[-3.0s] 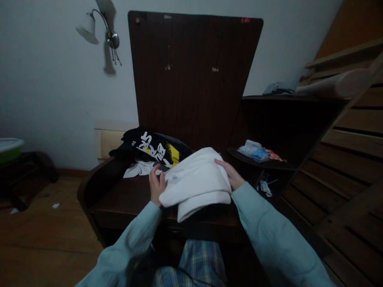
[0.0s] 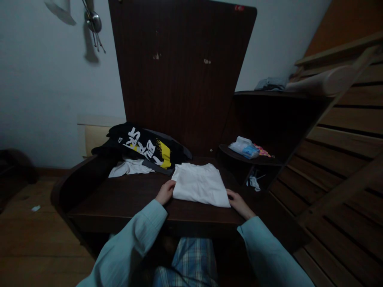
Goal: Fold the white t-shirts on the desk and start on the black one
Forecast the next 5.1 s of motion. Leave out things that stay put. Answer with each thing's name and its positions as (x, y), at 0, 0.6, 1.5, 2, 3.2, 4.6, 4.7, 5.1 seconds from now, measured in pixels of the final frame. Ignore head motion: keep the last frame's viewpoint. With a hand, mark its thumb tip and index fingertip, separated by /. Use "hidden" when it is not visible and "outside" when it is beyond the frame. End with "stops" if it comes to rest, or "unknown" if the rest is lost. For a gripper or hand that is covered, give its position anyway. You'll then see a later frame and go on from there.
left hand: (175, 186)/(180, 187) (173, 184)/(174, 183) (183, 187)/(180, 187) (183, 190)/(179, 185) (183, 191)/(180, 196) (181, 203)/(184, 201) (181, 203)/(184, 201) (186, 207)/(185, 199)
right hand: (222, 198)/(218, 197) (227, 193)/(224, 191) (222, 191)/(222, 194) (226, 189)/(226, 191) (186, 166)/(188, 167) (194, 170)/(195, 171) (210, 175)/(210, 175) (226, 199)/(230, 199)

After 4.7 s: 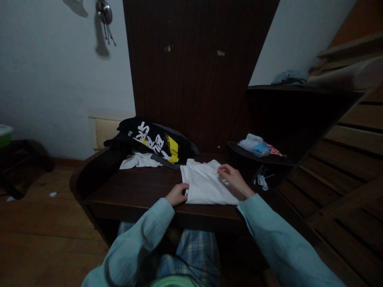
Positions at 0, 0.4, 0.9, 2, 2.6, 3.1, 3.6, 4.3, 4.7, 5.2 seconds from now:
left hand: (189, 197)/(192, 195) (193, 201)/(192, 193) (191, 178)/(188, 181) (188, 186)/(186, 186) (196, 191)/(197, 181) (199, 199)/(199, 183) (198, 197)/(197, 183) (189, 183)/(188, 179) (189, 181)/(186, 183) (188, 180)/(187, 173)
right hand: (218, 171)/(219, 171) (234, 196)/(238, 195) (233, 187)/(232, 188) (233, 187)/(235, 188) (232, 192)/(228, 185) (235, 187)/(234, 186) unknown

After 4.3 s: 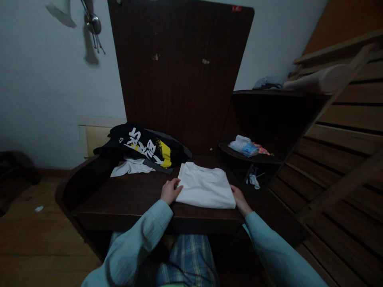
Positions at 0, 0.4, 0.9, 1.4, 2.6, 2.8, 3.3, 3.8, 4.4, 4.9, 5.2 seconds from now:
folded white t-shirt: (205, 187) (205, 187) (203, 187) (203, 186) (217, 174) (218, 169) (217, 169) (216, 168) stops
black t-shirt with white and yellow print: (145, 147) (145, 147) (145, 147) (145, 147) (145, 147) (145, 147) (145, 147) (145, 147) (145, 147) (146, 154) (148, 176)
left hand: (182, 187)/(181, 183) (182, 185)/(179, 187) (181, 184)/(180, 177) (185, 190)/(186, 184) (181, 191)/(186, 188) (182, 192)/(186, 190) (182, 191)/(187, 190) (174, 186)/(179, 186) (149, 177)/(153, 177) (143, 173)/(143, 169) (127, 167)/(133, 165)
right hand: (222, 190)/(222, 190) (223, 192)/(223, 193) (228, 190)/(229, 185) (226, 193)/(223, 188) (196, 179)/(197, 173) (202, 170)/(201, 167) (203, 174)/(201, 170) (202, 172)/(201, 169) (177, 168)/(176, 162) (166, 176)/(168, 169) (166, 183)/(167, 186)

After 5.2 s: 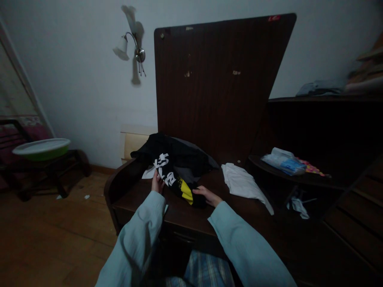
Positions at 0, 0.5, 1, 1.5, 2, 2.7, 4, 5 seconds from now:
black t-shirt with white and yellow print: (175, 182) (188, 181) (188, 188) (199, 204) (198, 217) (196, 221) (196, 220) (202, 223)
left hand: (156, 171)/(161, 169) (162, 174)/(151, 169) (175, 189)/(178, 185) (194, 187)/(196, 182) (191, 188)/(190, 182) (192, 181)/(191, 180) (186, 184)/(192, 182) (188, 179)/(187, 184)
right hand: (192, 191)/(192, 194) (226, 174)/(222, 175) (197, 190)/(202, 178) (211, 184)/(220, 177) (214, 183)/(213, 181) (202, 189)/(202, 187) (226, 178)/(225, 177) (222, 182)/(226, 183)

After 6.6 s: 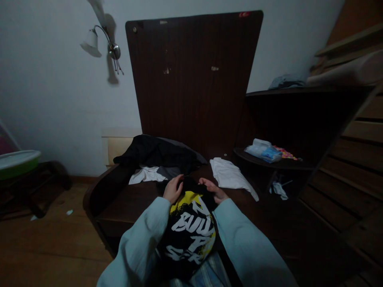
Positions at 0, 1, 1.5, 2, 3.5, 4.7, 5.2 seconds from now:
black t-shirt with white and yellow print: (190, 223) (193, 224) (188, 226) (163, 214) (189, 217) (187, 224) (185, 226)
left hand: (184, 185)/(185, 176) (173, 177)/(173, 177) (161, 169)/(163, 170) (144, 143)/(146, 144) (151, 161)/(152, 162) (173, 201)/(171, 191) (166, 194)/(167, 183)
right hand: (207, 189)/(202, 184) (202, 180)/(203, 173) (198, 186)/(200, 186) (204, 205)/(203, 202) (228, 155)/(229, 159) (196, 198)/(199, 188) (175, 195)/(175, 187)

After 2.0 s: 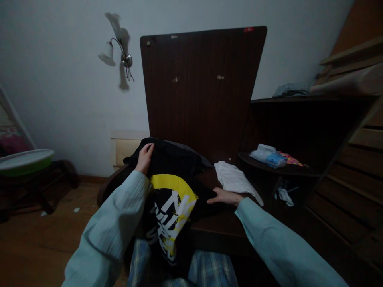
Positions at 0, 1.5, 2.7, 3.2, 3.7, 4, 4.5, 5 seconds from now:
black t-shirt with white and yellow print: (171, 211) (195, 217) (192, 224) stops
left hand: (154, 145)/(156, 146) (158, 162)/(159, 163) (179, 201)/(176, 192) (172, 194)/(173, 184) unknown
right hand: (209, 205)/(208, 203) (233, 159)/(233, 162) (200, 200)/(204, 190) (180, 196)/(181, 188) unknown

